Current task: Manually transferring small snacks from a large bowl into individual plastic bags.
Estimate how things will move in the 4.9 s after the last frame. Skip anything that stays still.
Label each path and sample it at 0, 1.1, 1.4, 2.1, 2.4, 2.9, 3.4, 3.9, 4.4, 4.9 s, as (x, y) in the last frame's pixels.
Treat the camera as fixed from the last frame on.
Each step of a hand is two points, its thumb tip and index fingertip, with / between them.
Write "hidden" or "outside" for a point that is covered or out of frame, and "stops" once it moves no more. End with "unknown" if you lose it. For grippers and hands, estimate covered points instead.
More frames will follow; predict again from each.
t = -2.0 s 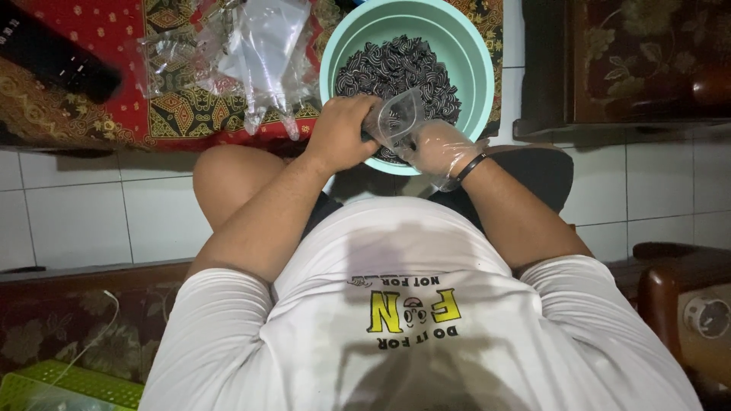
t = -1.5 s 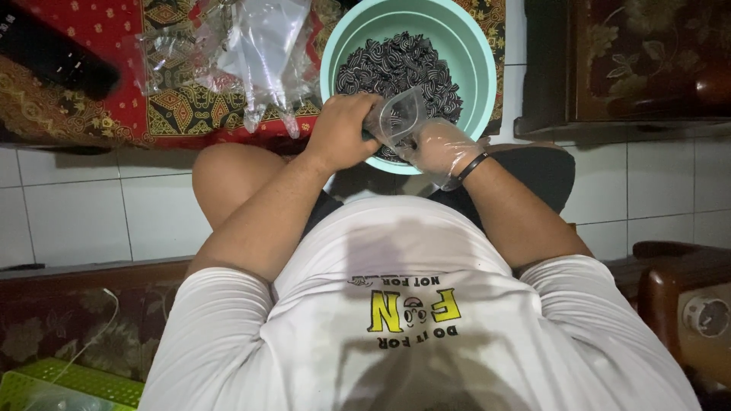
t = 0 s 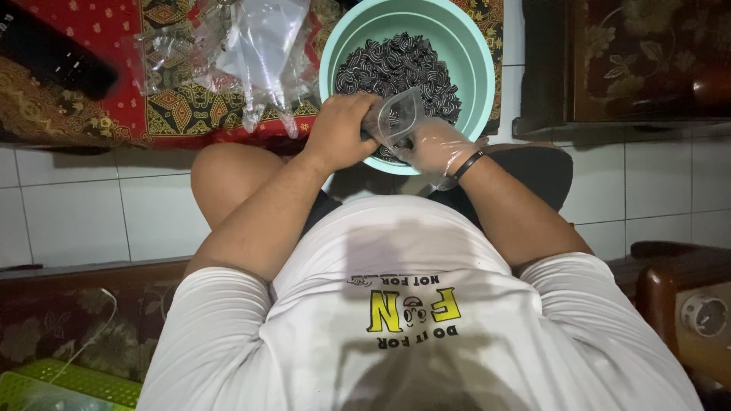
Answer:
right hand: (393, 147)/(408, 147) (420, 106)/(421, 114) (408, 110)/(410, 114) (398, 149)/(403, 136) (398, 147)/(415, 152) (401, 138)/(399, 134) (428, 108)/(434, 102) (416, 110)/(418, 114) (395, 135)/(398, 131) (402, 125)/(410, 117)

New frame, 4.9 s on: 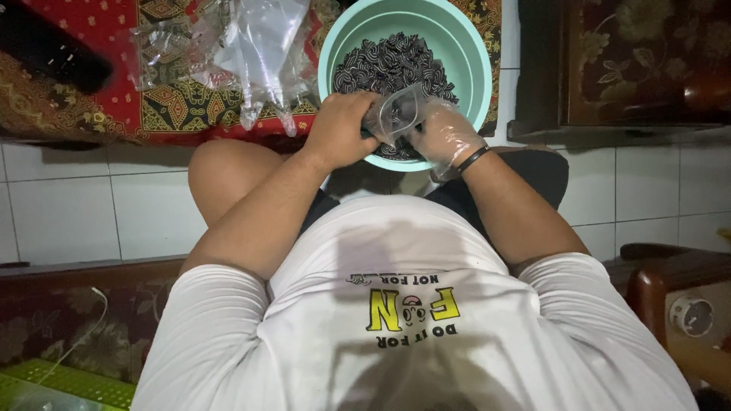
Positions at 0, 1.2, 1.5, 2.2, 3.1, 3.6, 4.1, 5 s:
right hand: (401, 125)/(408, 117) (391, 146)/(398, 145) (395, 143)/(399, 147) (391, 141)/(399, 144) (392, 148)/(396, 143) (393, 147)/(395, 139) (385, 142)/(398, 156) (391, 138)/(390, 140)

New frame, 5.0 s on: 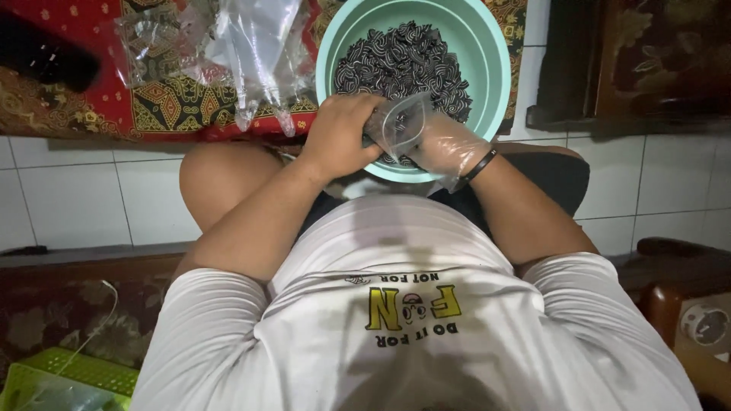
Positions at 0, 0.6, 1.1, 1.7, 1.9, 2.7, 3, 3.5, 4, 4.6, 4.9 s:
right hand: (395, 145)/(395, 146) (433, 110)/(431, 106) (426, 127)/(421, 125) (438, 130)/(431, 128) (459, 100)/(454, 105) (402, 142)/(401, 141) (394, 145)/(395, 142) (395, 158)/(401, 151) (407, 140)/(410, 137) (436, 118)/(440, 121) (432, 129)/(429, 132)

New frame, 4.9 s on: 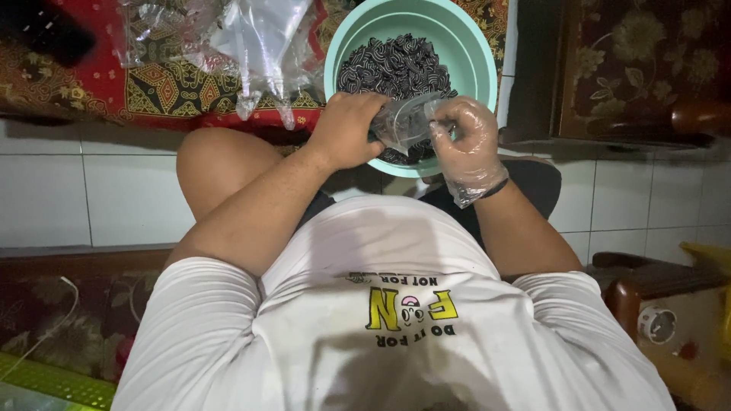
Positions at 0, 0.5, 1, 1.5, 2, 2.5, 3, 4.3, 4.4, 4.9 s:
right hand: (435, 120)/(434, 122) (436, 119)/(428, 118) (435, 119)/(433, 119) (439, 112)/(434, 116) (443, 106)/(443, 117) (443, 106)/(445, 118) (444, 106)/(447, 118) (403, 158)/(413, 151) (406, 155)/(411, 149) (416, 130)/(413, 128)

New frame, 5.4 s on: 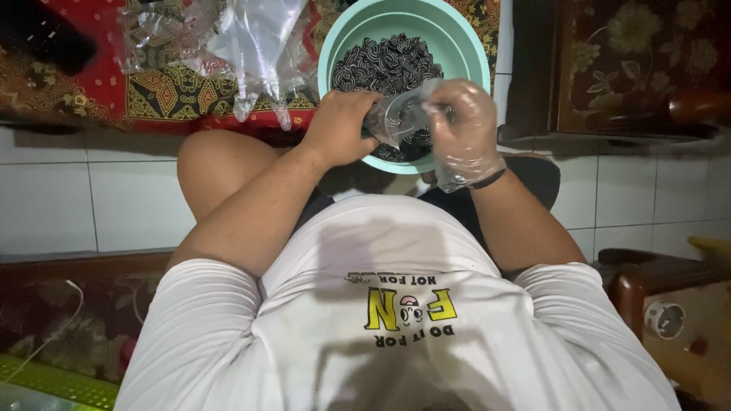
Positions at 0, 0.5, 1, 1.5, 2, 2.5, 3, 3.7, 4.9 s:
right hand: (428, 99)/(428, 104) (427, 97)/(416, 103) (419, 103)/(412, 111) (392, 135)/(404, 128) (392, 147)/(407, 141) (391, 147)/(399, 143) (398, 143)/(401, 140) (396, 149)/(401, 147) (390, 153)/(383, 153)

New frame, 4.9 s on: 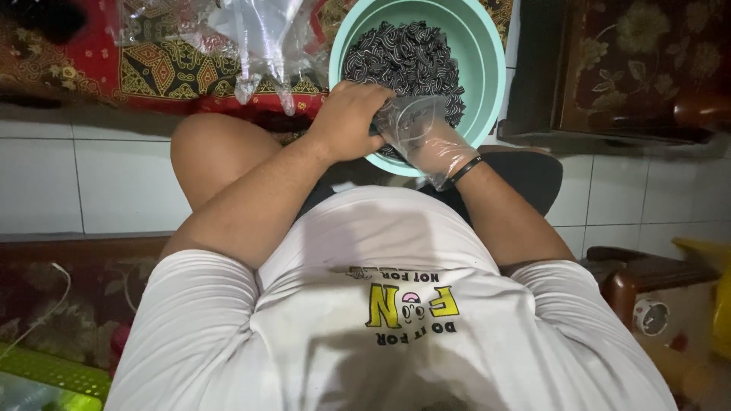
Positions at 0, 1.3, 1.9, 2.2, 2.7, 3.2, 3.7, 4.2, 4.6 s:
clear plastic snack bag: (409, 121) (405, 118) (407, 112) (406, 110) (406, 110) (409, 106) (410, 106) (409, 96) (412, 98)
left hand: (385, 138)/(392, 94) (389, 133)/(393, 100) (386, 129)/(392, 99) (386, 129)/(393, 97) (387, 128)/(393, 86) (388, 125)/(393, 102) (388, 126)/(393, 99) (391, 121)/(389, 76) (390, 122)/(396, 73)
right hand: (398, 145)/(390, 144) (433, 122)/(421, 122) (402, 128)/(402, 115) (435, 118)/(419, 118) (420, 118)/(417, 120) (460, 97)/(451, 98) (459, 103)/(440, 91) (401, 134)/(394, 127) (413, 98)/(420, 89)

